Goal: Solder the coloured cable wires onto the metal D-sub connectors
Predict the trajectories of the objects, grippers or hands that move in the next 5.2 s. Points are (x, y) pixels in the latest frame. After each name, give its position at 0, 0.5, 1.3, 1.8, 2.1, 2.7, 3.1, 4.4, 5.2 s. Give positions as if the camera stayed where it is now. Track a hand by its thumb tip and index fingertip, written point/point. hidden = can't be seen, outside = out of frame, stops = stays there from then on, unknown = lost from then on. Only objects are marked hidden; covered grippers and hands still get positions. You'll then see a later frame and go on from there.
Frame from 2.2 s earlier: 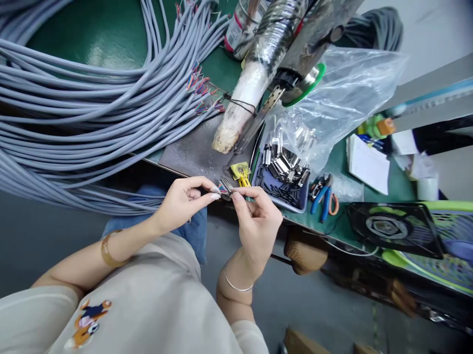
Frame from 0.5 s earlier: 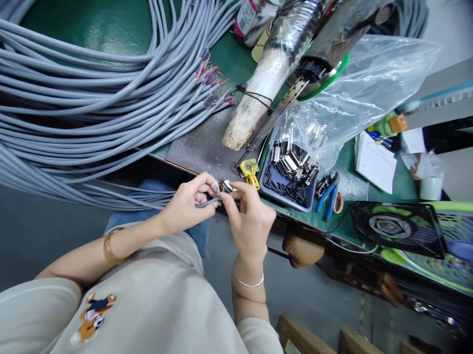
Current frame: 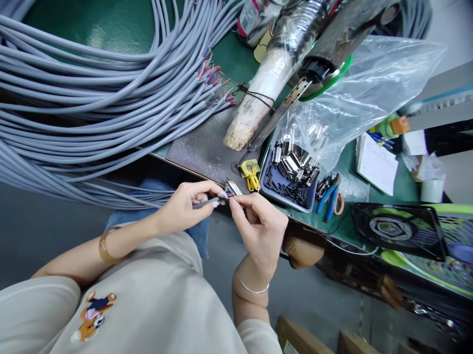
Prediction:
grey cable with D-sub connector: (220, 199) (223, 198) (222, 190) (225, 185) (226, 179) (228, 165) (229, 161) (229, 168) (229, 166)
thin solder wire: hidden hidden hidden (269, 193) (258, 162) (257, 156) (255, 156) hidden hidden
left hand: (218, 206)/(224, 199) (226, 204)/(225, 204) (225, 196)/(223, 196) (228, 195)/(219, 190) (230, 186)/(216, 180) (230, 170)/(221, 169) (232, 167)/(222, 167) (230, 177)/(220, 174) (232, 169)/(223, 171)
right hand: (232, 199)/(226, 203) (236, 193)/(229, 183) (242, 194)/(240, 182) (287, 214)/(286, 205) (247, 193)/(250, 191) (241, 179)/(243, 183) (240, 176)/(241, 177) unknown

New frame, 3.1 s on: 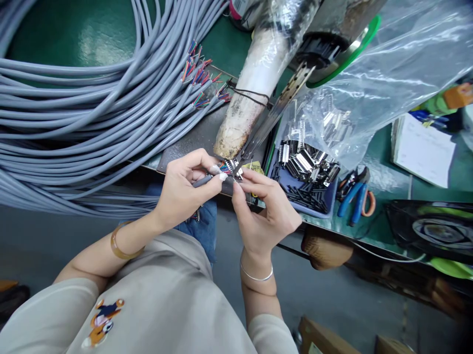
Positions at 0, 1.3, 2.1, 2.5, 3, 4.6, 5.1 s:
grey cable with D-sub connector: (221, 171) (223, 178) (222, 176) (223, 176) (224, 204) hidden hidden
grey cable with coloured wires: hidden hidden hidden hidden hidden (174, 123) (42, 56)
thin solder wire: (251, 163) hidden hidden (255, 158) (260, 160) hidden (287, 243)
left hand: (225, 178)/(214, 179) (225, 188)/(213, 185) (225, 180)/(215, 182) (222, 183)/(219, 182) (227, 197)/(221, 202) (176, 138)/(179, 142) (81, 92)/(78, 104)

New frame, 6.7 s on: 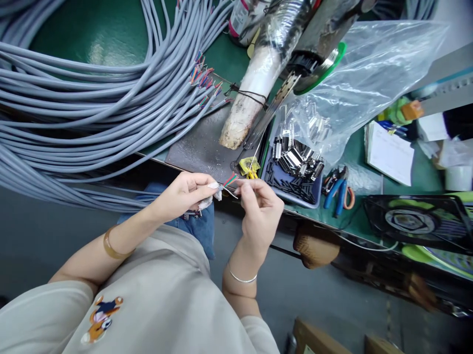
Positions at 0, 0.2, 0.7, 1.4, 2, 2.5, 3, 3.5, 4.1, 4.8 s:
left hand: (228, 187)/(216, 200) (229, 189)/(215, 201) (231, 200)/(218, 198) (228, 193)/(220, 196) (232, 191)/(216, 195) (233, 194)/(217, 197) (230, 193)/(216, 196) (229, 196)/(217, 199) (232, 195)/(215, 199) (231, 200)/(214, 203)
right hand: (242, 182)/(235, 186) (227, 187)/(226, 191) (231, 190)/(228, 191) (233, 188)/(232, 191) (231, 188)/(231, 194) (231, 186)/(230, 190) (230, 187)/(230, 191) (230, 187)/(229, 186) (228, 189)/(228, 189) (229, 190)/(227, 191)

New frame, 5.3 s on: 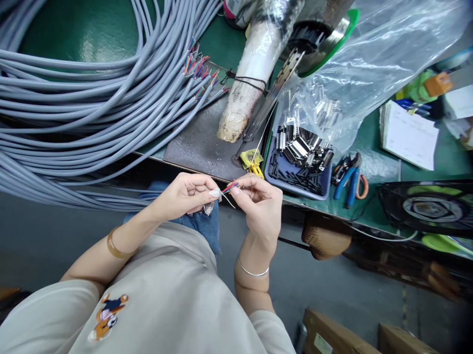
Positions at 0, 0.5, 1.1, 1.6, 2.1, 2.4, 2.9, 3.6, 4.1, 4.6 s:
grey cable with coloured wires: (219, 193) (210, 200) (210, 199) (208, 195) (214, 192) (213, 193) (206, 205) (187, 180) (210, 180) (216, 191)
metal D-sub connector: hidden hidden hidden hidden hidden hidden hidden (293, 152) (291, 192) (250, 183)
thin solder wire: (256, 154) (256, 154) (256, 154) (257, 157) (256, 168) (255, 165) (269, 187) (282, 172) (291, 163) (268, 152)
left hand: (231, 197)/(216, 202) (230, 206)/(219, 198) (224, 193)/(222, 201) (226, 194)/(218, 198) (227, 196)/(212, 197) (227, 198)/(211, 199) (222, 206)/(214, 216) (193, 186)/(184, 186) (219, 183)/(207, 187) (226, 192)/(217, 194)
right hand: (228, 186)/(227, 189) (228, 191)/(227, 195) (231, 190)/(229, 200) (227, 193)/(223, 195) (237, 200)/(236, 195) (231, 197)/(231, 200) (261, 219)/(266, 219) (287, 156)/(288, 159) (286, 190)/(296, 200) (253, 183)/(260, 193)

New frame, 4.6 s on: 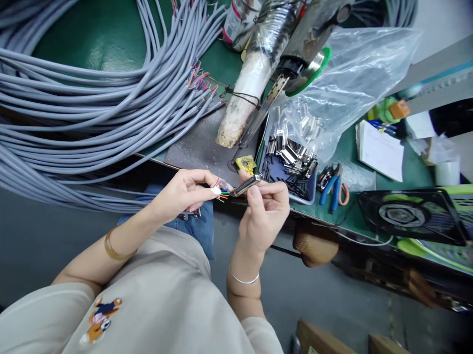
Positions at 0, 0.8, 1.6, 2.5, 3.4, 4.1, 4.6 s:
grey cable with coloured wires: (215, 192) (211, 195) (216, 179) (224, 168) (222, 171) (223, 168) (223, 174)
metal D-sub connector: (246, 185) (231, 184) (236, 174) (240, 171) (237, 169) (239, 166) (234, 172)
left hand: (224, 192)/(215, 195) (225, 197)/(219, 202) (223, 179)/(211, 186) (231, 169)/(220, 175) (228, 174)/(222, 180) (228, 172)/(220, 176) (230, 179)/(220, 182)
right hand: (248, 185)/(255, 195) (261, 187)/(263, 192) (242, 191)/(242, 191) (241, 182)/(242, 186) stops

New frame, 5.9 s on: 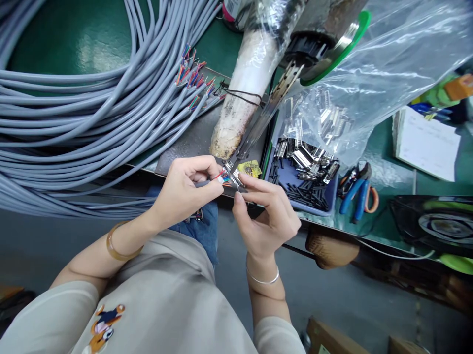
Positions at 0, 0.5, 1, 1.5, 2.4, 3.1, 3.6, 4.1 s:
grey cable with coloured wires: (217, 180) (217, 186) (215, 181) (216, 180) (215, 178) (216, 181) (217, 197) (214, 199)
metal D-sub connector: (234, 178) (230, 181) (230, 176) (229, 176) (229, 174) (228, 177) (236, 197) (228, 193)
thin solder wire: hidden hidden hidden hidden hidden hidden (263, 178) (276, 179)
left hand: (223, 183)/(214, 188) (222, 192)/(214, 196) (221, 184)/(210, 189) (221, 184)/(209, 189) (221, 183)/(212, 187) (222, 185)/(211, 188) (225, 205)/(220, 206) (219, 207)/(211, 206)
right hand: (235, 193)/(236, 197) (237, 193)/(239, 197) (234, 190)/(235, 193) (234, 190)/(235, 196) (231, 187)/(231, 190) (229, 193)/(232, 200) (253, 208)/(245, 203) (280, 217)/(300, 211)

